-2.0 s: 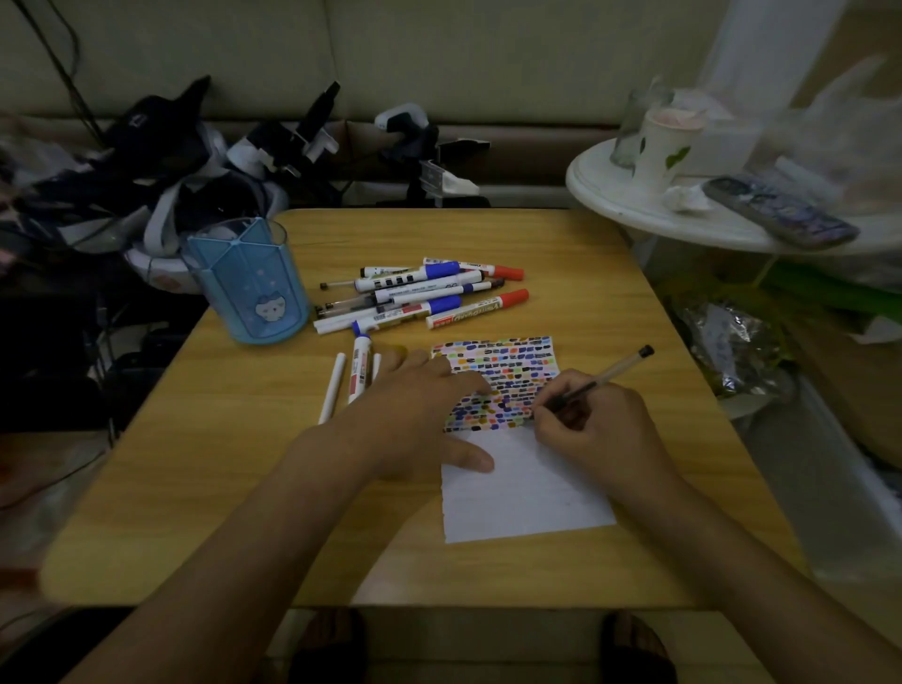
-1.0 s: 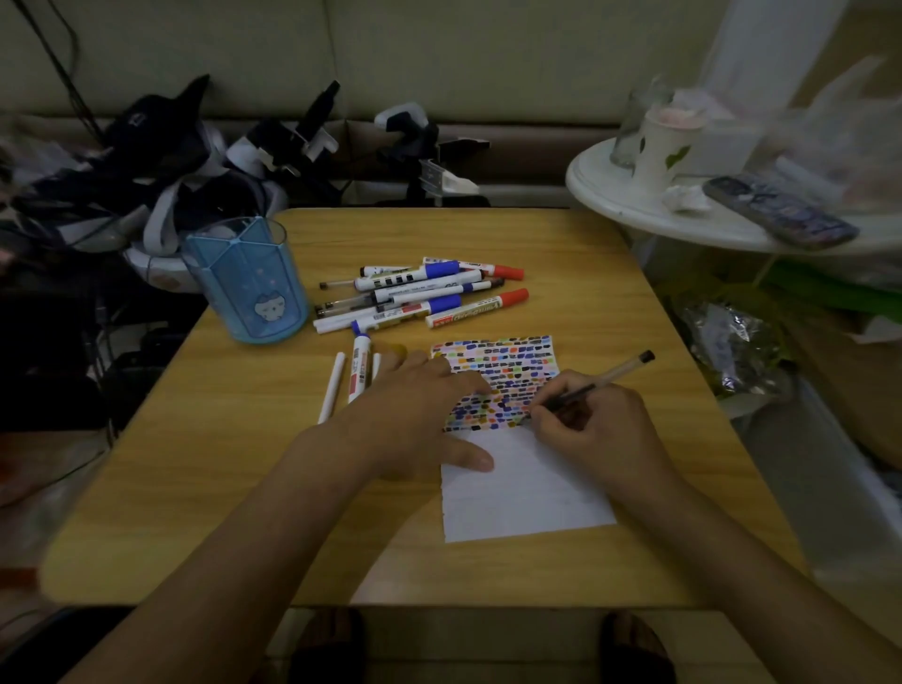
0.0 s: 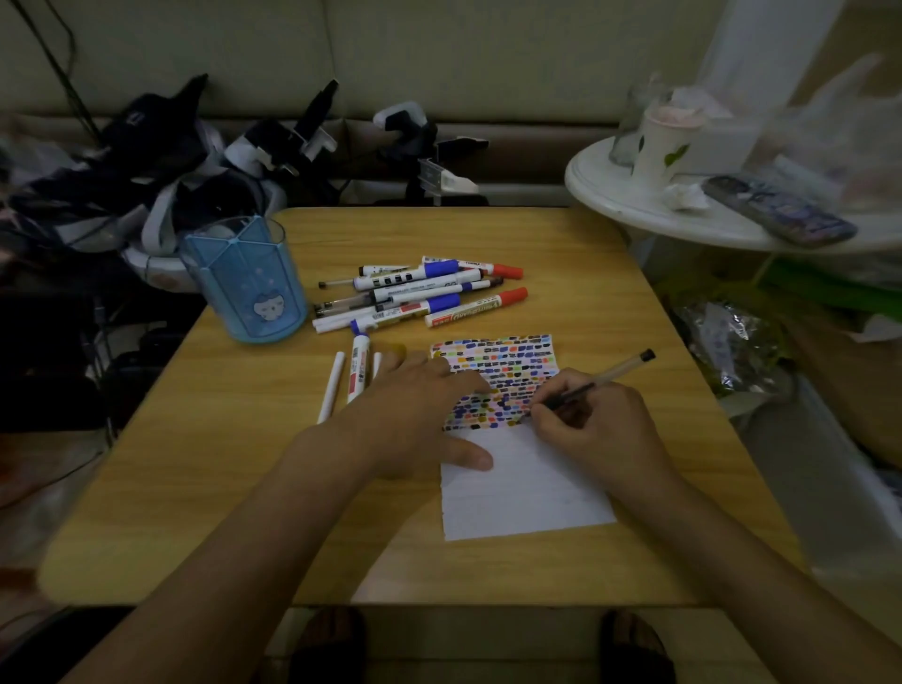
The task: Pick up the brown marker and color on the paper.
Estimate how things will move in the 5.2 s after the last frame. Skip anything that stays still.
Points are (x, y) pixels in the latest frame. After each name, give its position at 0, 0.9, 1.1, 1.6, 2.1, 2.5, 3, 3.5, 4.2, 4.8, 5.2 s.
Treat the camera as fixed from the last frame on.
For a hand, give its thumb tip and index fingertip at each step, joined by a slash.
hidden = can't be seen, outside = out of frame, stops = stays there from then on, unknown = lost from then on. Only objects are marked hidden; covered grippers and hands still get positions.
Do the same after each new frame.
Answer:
clear pen with black cap: (595, 384) (595, 382) (594, 381) (599, 376) (569, 360) (548, 346) (523, 347) (504, 346) (473, 366) (443, 413) (426, 421)
left hand: (500, 457)/(498, 378) (497, 457)/(495, 379) (500, 458)/(496, 379) (500, 458)/(497, 380) (508, 428)/(497, 352) (503, 378)/(491, 374) (487, 364)/(484, 370) (481, 358)/(476, 365) (462, 373)/(467, 376) (426, 382)/(449, 385) (417, 388)/(436, 401)
right hand: (531, 409)/(531, 412) (532, 411)/(531, 414) (532, 410)/(531, 414) (537, 401)/(533, 403) (519, 366)/(510, 365) (505, 352)/(507, 351) (501, 337)/(488, 342) (502, 335)/(506, 360) (484, 362)/(494, 387) (472, 392)/(459, 400) (477, 394)/(465, 404)

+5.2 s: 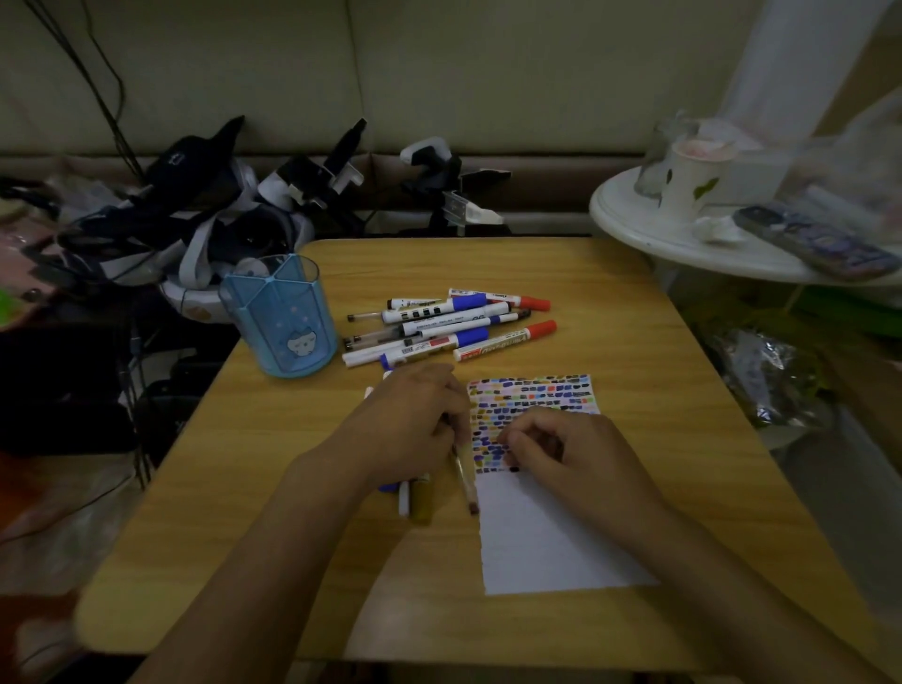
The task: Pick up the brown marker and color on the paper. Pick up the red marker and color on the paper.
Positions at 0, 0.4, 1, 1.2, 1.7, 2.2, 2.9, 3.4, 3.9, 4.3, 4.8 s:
clear pen with black cap: (459, 463) (459, 400) stops
white marker with red label: (505, 341) (505, 341) (509, 343) (515, 350) (517, 353) (574, 373) (590, 405) (590, 409) (602, 410) (612, 418) (602, 418)
red marker cap: (543, 329) (543, 329) (541, 330) (546, 335) (555, 347) (618, 349) (527, 415) (530, 421) (533, 427) (535, 432) hidden
left hand: (448, 426)/(468, 441) (462, 389)/(484, 387) (478, 377)/(487, 354) (486, 375)/(491, 363) (474, 374)/(497, 355) (543, 389)/(558, 355) (553, 417)/(551, 395) (556, 418)/(550, 410) (578, 417)/(557, 426) (585, 427)/(581, 441) (568, 425)/(554, 430)
right hand: (510, 435)/(499, 445) (514, 432)/(502, 442) (528, 422)/(516, 427) (526, 422)/(512, 425) (545, 407)/(530, 399) (564, 398)/(558, 352) (578, 381)/(562, 400) (565, 387)/(552, 423) (576, 387)/(566, 427) (588, 392)/(574, 440) (572, 393)/(567, 442)

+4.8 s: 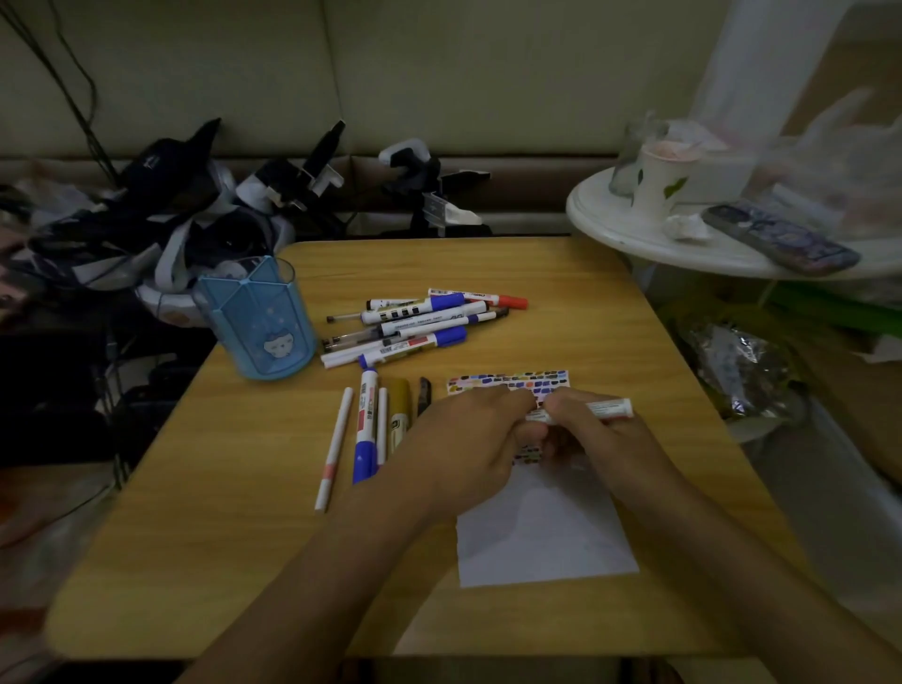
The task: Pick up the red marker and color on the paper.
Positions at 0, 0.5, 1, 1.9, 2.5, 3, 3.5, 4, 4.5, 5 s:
white marker with red label: (572, 412) (581, 415) (616, 393) (605, 418) stops
left hand: (540, 419)/(527, 425) (563, 423)/(564, 438) (539, 454)/(521, 373) (521, 486)/(509, 401) stops
right hand: (542, 388)/(539, 436) (562, 394)/(545, 437) (606, 361)/(567, 385) (560, 429)/(565, 434) stops

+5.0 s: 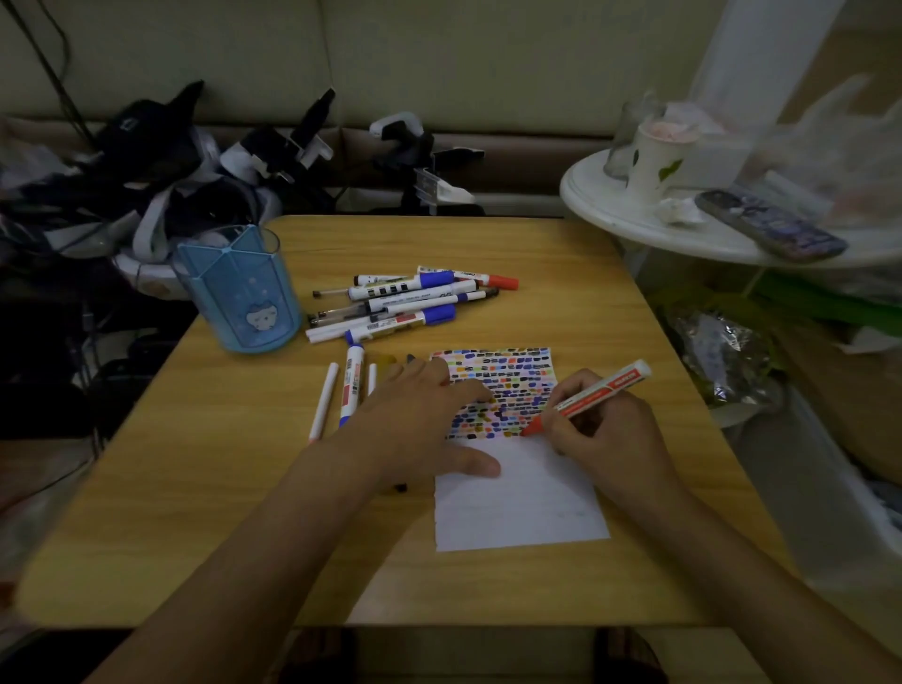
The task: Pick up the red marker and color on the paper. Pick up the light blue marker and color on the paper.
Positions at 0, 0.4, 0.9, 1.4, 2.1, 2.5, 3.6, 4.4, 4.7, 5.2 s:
white marker with red label: (589, 398) (590, 396) (592, 396) (592, 363) (557, 365) (530, 374) (523, 373) (386, 372) (349, 371) (311, 381)
left hand: (504, 462)/(497, 381) (505, 461)/(497, 381) (505, 463)/(497, 383) (475, 396)/(497, 341) (459, 393)/(508, 298) (466, 392)/(481, 355) (472, 397)/(478, 381) (405, 376)/(410, 361) (369, 369)/(370, 353) (327, 382)/(332, 366)
right hand: (542, 412)/(549, 415) (541, 414)/(550, 415) (545, 406)/(550, 409) (541, 369)/(550, 370) (529, 358)/(530, 361) (514, 375)/(513, 367) (496, 370)/(499, 383) (504, 366)/(487, 392) (484, 389)/(475, 405) (475, 391)/(467, 405)

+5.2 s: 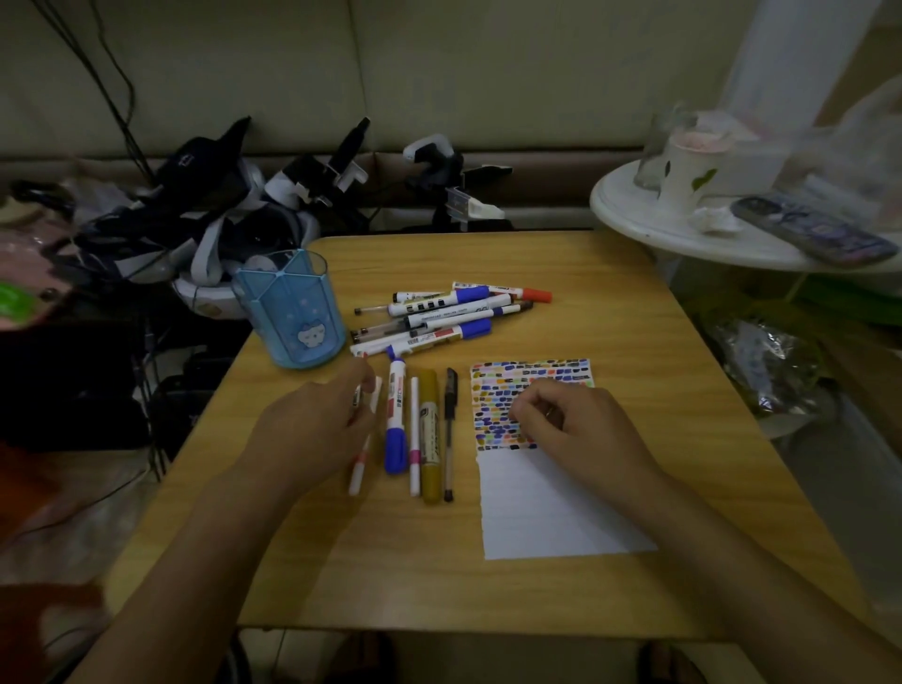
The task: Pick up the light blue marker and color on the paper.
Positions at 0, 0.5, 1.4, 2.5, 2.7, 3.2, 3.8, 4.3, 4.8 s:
white marker with blue end: (440, 338) (440, 338) (440, 338) (454, 344) (469, 329) (542, 361) (599, 399) (620, 425) (615, 410)
blue marker cap: (476, 329) (476, 329) (476, 329) (491, 336) (507, 322) (589, 342) (527, 425) (532, 423) (536, 421)
left hand: (373, 396)/(377, 380) (381, 386)/(376, 349) (418, 347)/(414, 326) (418, 346)/(427, 328) (426, 337)/(438, 312) (518, 377)/(523, 352) (572, 435)/(563, 394) (585, 443)/(573, 436) (587, 417)/(589, 415)
right hand: (515, 403)/(508, 416) (516, 402)/(507, 415) (533, 399)/(526, 411) (534, 400)/(529, 416) (534, 396)/(527, 407) (538, 389)/(533, 338) (574, 366)/(563, 401) (578, 403)/(568, 441) (585, 386)/(575, 423)

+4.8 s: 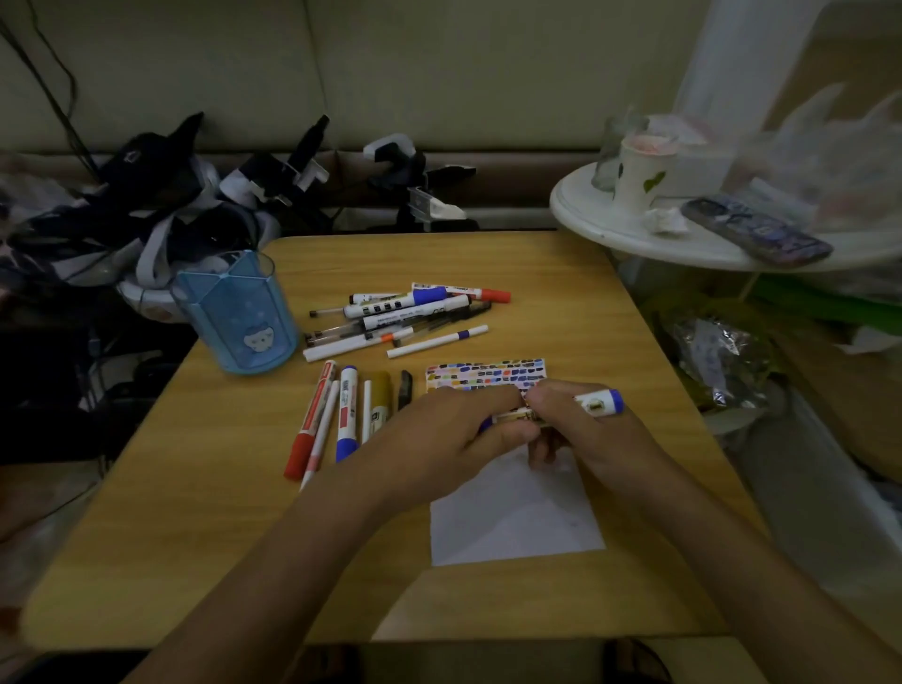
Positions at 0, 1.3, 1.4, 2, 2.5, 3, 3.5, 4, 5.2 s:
white marker with blue end: (560, 410) (586, 397) (583, 399) (582, 401) (581, 401) (579, 403) (581, 401) (579, 404) (597, 375)
blue marker cap: (485, 423) (432, 396) (431, 396) (433, 396) (433, 395) (433, 396) (434, 396) (433, 397) hidden
left hand: (531, 419)/(536, 416) (486, 474)/(477, 391) (487, 475)/(478, 392) (489, 474)/(479, 393) (488, 474)/(478, 393) (488, 475)/(478, 394) (488, 475)/(478, 394) (488, 475)/(478, 394) (416, 395)/(462, 332)
right hand: (529, 388)/(520, 425) (540, 414)/(540, 414) (539, 416)/(539, 416) (537, 423)/(535, 421) (537, 425)/(536, 423) (533, 425)/(534, 425) (537, 425)/(536, 421) (535, 428)/(533, 425) (550, 388)/(563, 379)

